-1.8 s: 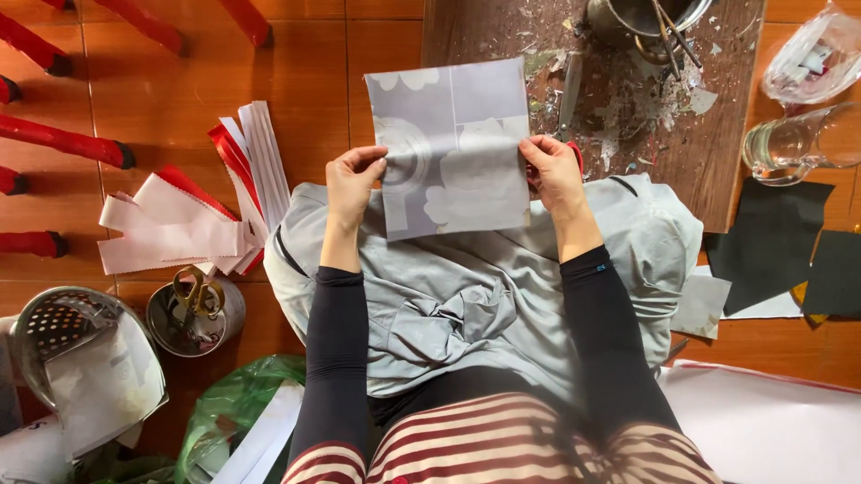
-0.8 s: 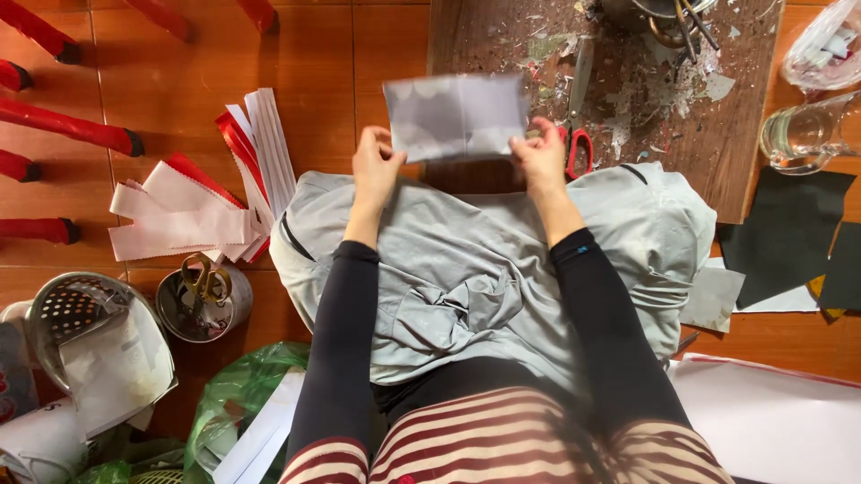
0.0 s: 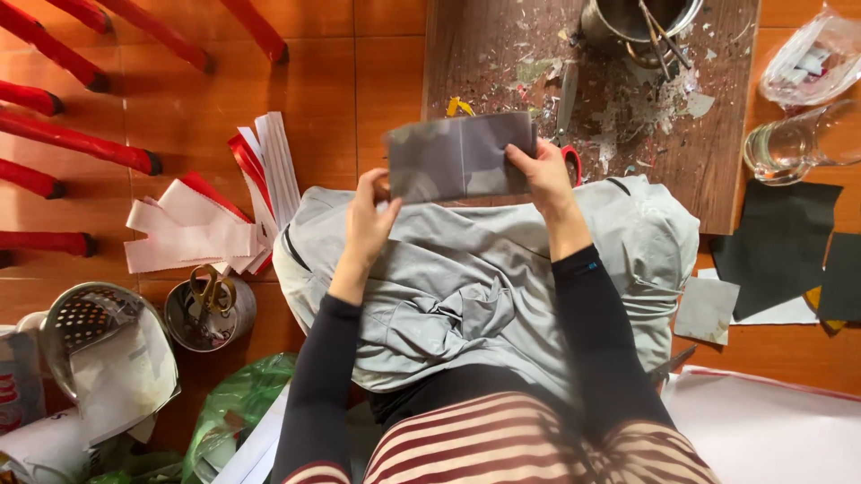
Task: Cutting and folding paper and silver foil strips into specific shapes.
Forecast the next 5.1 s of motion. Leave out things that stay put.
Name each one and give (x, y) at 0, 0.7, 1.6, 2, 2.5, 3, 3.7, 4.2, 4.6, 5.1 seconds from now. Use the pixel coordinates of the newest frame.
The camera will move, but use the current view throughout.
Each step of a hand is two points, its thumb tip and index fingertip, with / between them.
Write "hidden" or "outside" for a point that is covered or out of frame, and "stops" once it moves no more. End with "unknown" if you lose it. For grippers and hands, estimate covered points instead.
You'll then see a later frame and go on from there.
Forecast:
grey patterned paper sheet: (461, 157) (377, 268) (363, 326) (350, 286) (392, 289) (410, 282) (394, 298) (388, 298) (395, 294) (376, 304)
left hand: (398, 198)/(383, 171) (358, 265)/(350, 249) (335, 322)/(323, 309) (325, 280)/(317, 264) (392, 273)/(384, 233) (398, 278)/(392, 236) (397, 303)/(403, 263) (387, 298)/(393, 268) (391, 311)/(393, 306) (357, 308)/(361, 299)
right hand: (509, 146)/(506, 145) (451, 174)/(445, 163) (449, 232)/(475, 233) (435, 252)/(458, 255) (402, 242)/(398, 226) (422, 242)/(425, 233) (411, 265)/(412, 262) (403, 269)/(405, 261) (399, 268)/(405, 263) (422, 254)/(420, 245)

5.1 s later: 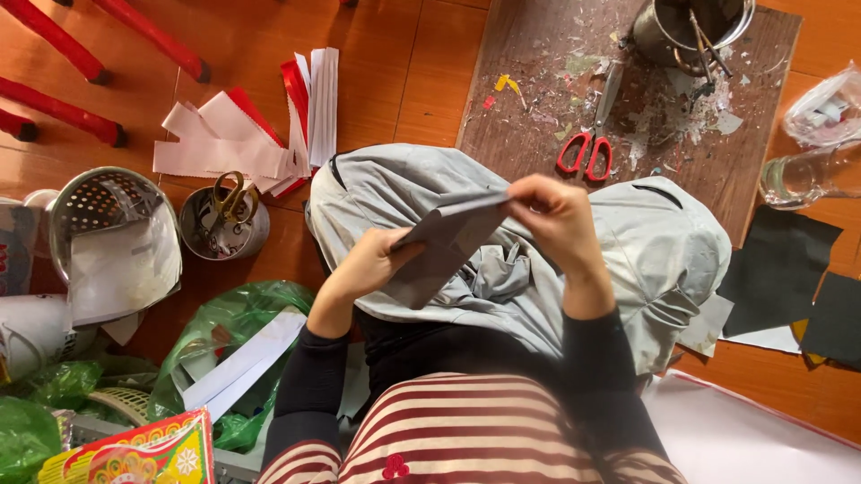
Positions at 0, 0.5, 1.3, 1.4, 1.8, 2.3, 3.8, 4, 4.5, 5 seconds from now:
grey patterned paper sheet: (444, 247) (443, 229) (439, 204) (434, 199) (393, 167) (436, 147) (544, 136) (546, 131) stops
left hand: (423, 248)/(427, 241) (433, 241)/(438, 238) (428, 222)/(434, 221) (425, 216)/(431, 215) (403, 193)/(407, 187) (395, 148)/(393, 133) (492, 152)/(488, 146) (505, 149)/(503, 122) (493, 138)/(487, 136) (492, 133)/(481, 129)
right hand: (504, 209)/(507, 199) (483, 185)/(475, 183) (471, 186)/(469, 198) (472, 184)/(469, 194) (459, 189)/(459, 196) (565, 129)/(546, 135) (543, 164)/(542, 153) (539, 165)/(537, 157) (576, 153)/(582, 149) (580, 148)/(588, 146)

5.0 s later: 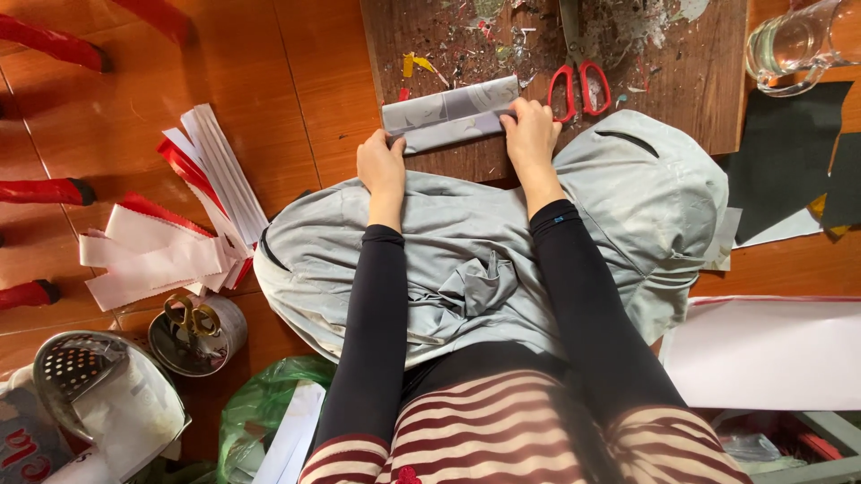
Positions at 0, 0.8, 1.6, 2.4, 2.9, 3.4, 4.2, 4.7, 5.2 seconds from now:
grey patterned paper sheet: (452, 114) (447, 118) (454, 115) (425, 141) (430, 159) (454, 144) (460, 137) stops
left hand: (404, 139)/(391, 139) (433, 146)/(419, 136) (403, 145)/(404, 142) (393, 164)/(394, 162) (390, 163)/(390, 156) (417, 156)/(410, 148) (420, 157)/(408, 149) (412, 163)/(401, 159) (422, 176)/(420, 177)
right hand: (502, 117)/(510, 112) (496, 119)/(511, 112) (500, 139)/(498, 116) (466, 151)/(464, 146) (464, 144)/(473, 125) (537, 257)/(536, 244) (668, 314)/(660, 309) (614, 285)/(605, 286) (427, 169)/(441, 163)

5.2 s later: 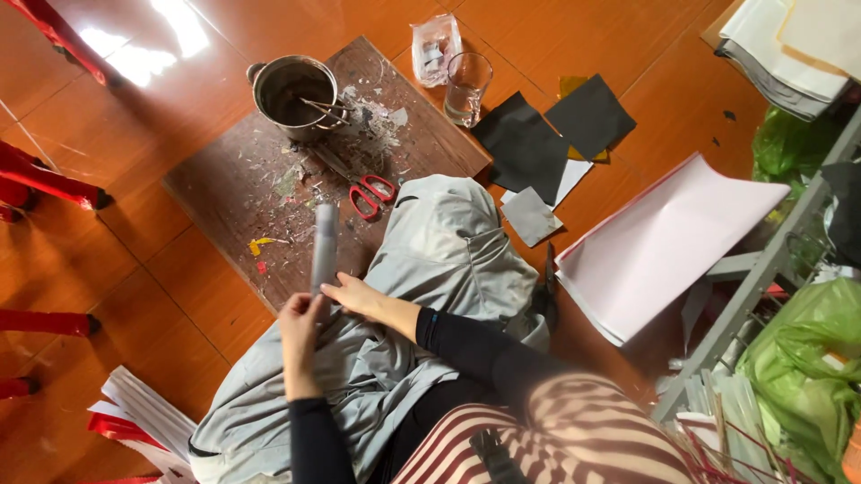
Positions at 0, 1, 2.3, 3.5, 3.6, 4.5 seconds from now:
grey patterned paper sheet: (324, 253) (264, 308) (293, 331) (320, 321) (320, 320) (306, 328)
left hand: (318, 296)/(319, 298) (253, 323)/(254, 317) (303, 347)/(288, 347) (312, 350)/(299, 335) (311, 347)/(302, 333) (318, 353)/(338, 343)
right hand: (321, 289)/(333, 278) (307, 336)/(292, 325) (308, 324)/(303, 316) (307, 275)/(322, 278) (308, 276)/(323, 279) (303, 322)/(296, 312)

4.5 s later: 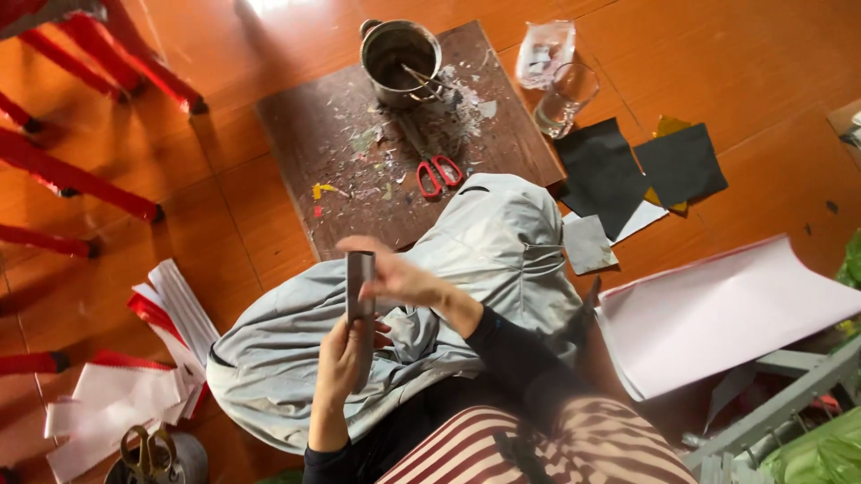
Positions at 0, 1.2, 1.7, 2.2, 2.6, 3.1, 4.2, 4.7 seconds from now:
grey patterned paper sheet: (359, 293) (325, 340) (297, 293) (275, 326) (240, 344) (259, 323) (267, 290) (245, 296)
red-handled scissors: (426, 159) (426, 159) (426, 159) (426, 159) (426, 159) (426, 159) (438, 149) (349, 275)
left hand: (361, 321)/(379, 317) (323, 339)/(332, 348) (311, 302)/(324, 287) (254, 315)/(275, 309) (209, 331)/(231, 323) (245, 313)/(266, 300) (301, 271)/(307, 272) (281, 270)/(292, 265)
right hand: (362, 287)/(356, 276) (377, 244)/(356, 261) (332, 305)/(331, 304) (325, 329)/(328, 327) (337, 337)/(358, 342) (338, 341)/(342, 351) (446, 172)/(448, 141) (363, 285)/(359, 285)

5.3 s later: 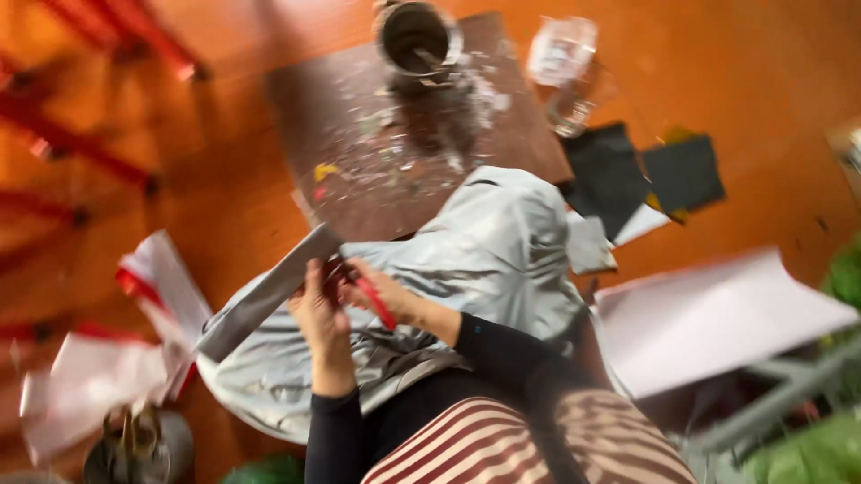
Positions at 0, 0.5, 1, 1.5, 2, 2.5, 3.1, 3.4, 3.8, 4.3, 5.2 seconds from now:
grey patterned paper sheet: (269, 293) (268, 301) (263, 299) (283, 296) (275, 295) (267, 294) (218, 234) (235, 224) (250, 220) (263, 209) (241, 272)
red-handled scissors: (344, 266) (349, 275) (345, 273) (347, 273) (348, 275) (345, 280) (340, 297) (337, 297) (340, 296) (346, 301) (339, 311)
left hand: (315, 264)/(311, 257) (303, 275)/(314, 277) (314, 267)/(307, 260) (331, 263)/(329, 258) (328, 263)/(326, 261) (328, 269)/(329, 263) (296, 265)/(303, 261) (296, 266)/(300, 259) (311, 267)/(316, 263) (311, 270)/(315, 264) (234, 265)/(241, 255)
right hand: (342, 288)/(338, 270) (340, 304)/(336, 284) (345, 299)/(337, 281) (351, 293)/(348, 279) (361, 297)/(346, 275) (360, 300)/(342, 279) (359, 314)/(346, 302) (352, 316)/(340, 302) (350, 309)/(340, 296) (366, 314)/(353, 304) (357, 323)/(350, 317)

